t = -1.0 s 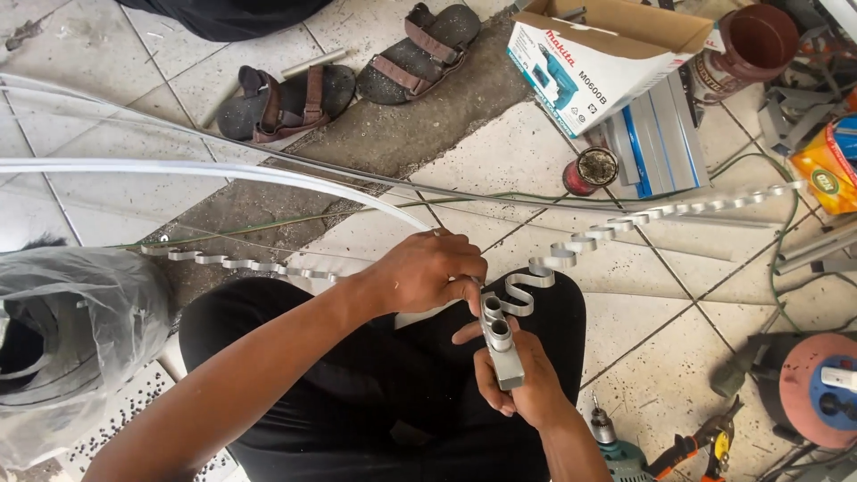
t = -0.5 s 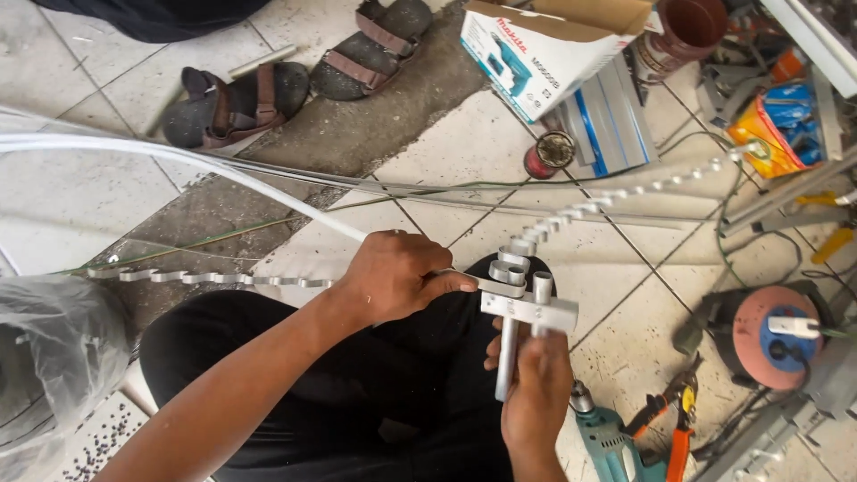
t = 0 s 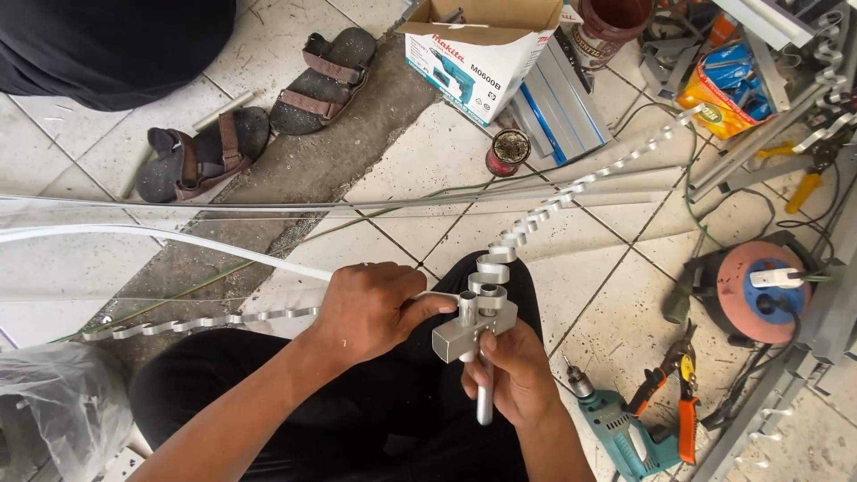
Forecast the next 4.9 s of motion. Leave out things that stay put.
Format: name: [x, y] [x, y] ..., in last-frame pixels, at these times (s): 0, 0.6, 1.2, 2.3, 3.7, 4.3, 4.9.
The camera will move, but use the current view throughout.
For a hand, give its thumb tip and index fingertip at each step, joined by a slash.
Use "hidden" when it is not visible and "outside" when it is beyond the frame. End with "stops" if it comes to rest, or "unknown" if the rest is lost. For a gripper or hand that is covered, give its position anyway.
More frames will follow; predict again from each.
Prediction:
metal bending jig with two pegs and a handle: [475, 332] [499, 334] [410, 283] [440, 278] [482, 308] [472, 367] [472, 371]
long aluminium strip, partly bent into waves: [489, 277] [521, 281] [447, 288] [484, 254] [453, 268] [473, 293] [478, 305]
left hand: [453, 300]/[403, 308] [425, 303]/[397, 315] [415, 367]/[399, 335] [384, 327]/[385, 335] [421, 299]/[389, 300] [437, 320]/[399, 322] [435, 348]/[395, 351]
right hand: [489, 340]/[475, 329] [505, 348]/[495, 333] [399, 300]/[414, 273] [436, 298]/[430, 279] [501, 321]/[471, 312] [488, 370]/[454, 360] [489, 388]/[452, 353]

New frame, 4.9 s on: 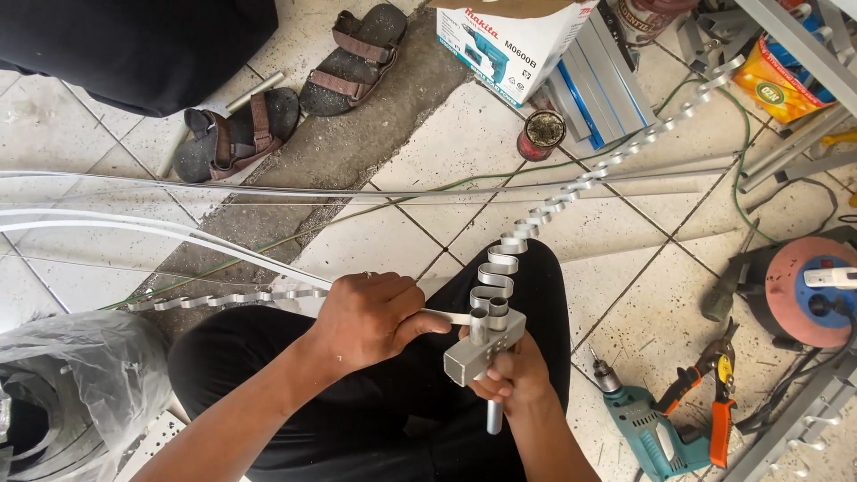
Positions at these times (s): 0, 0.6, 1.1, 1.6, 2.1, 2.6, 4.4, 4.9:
metal bending jig with two pegs and a handle: [485, 347] [472, 285] [417, 258] [457, 249] [468, 269] [450, 253] hidden hidden
long aluminium strip, partly bent into waves: [494, 281] [509, 262] [453, 262] [499, 248] [513, 259] [523, 240] [499, 298] [506, 275]
left hand: [447, 319]/[407, 320] [363, 318]/[354, 319] [434, 319]/[415, 264] [393, 305]/[392, 288] [397, 321]/[410, 298] [405, 314]/[421, 290] [443, 325]/[422, 321] [452, 312]/[446, 308]
right hand: [501, 365]/[465, 328] [459, 295]/[466, 285] [399, 276]/[405, 255] [466, 267]/[460, 270] [470, 260]/[451, 263] [473, 264]/[449, 268] unknown

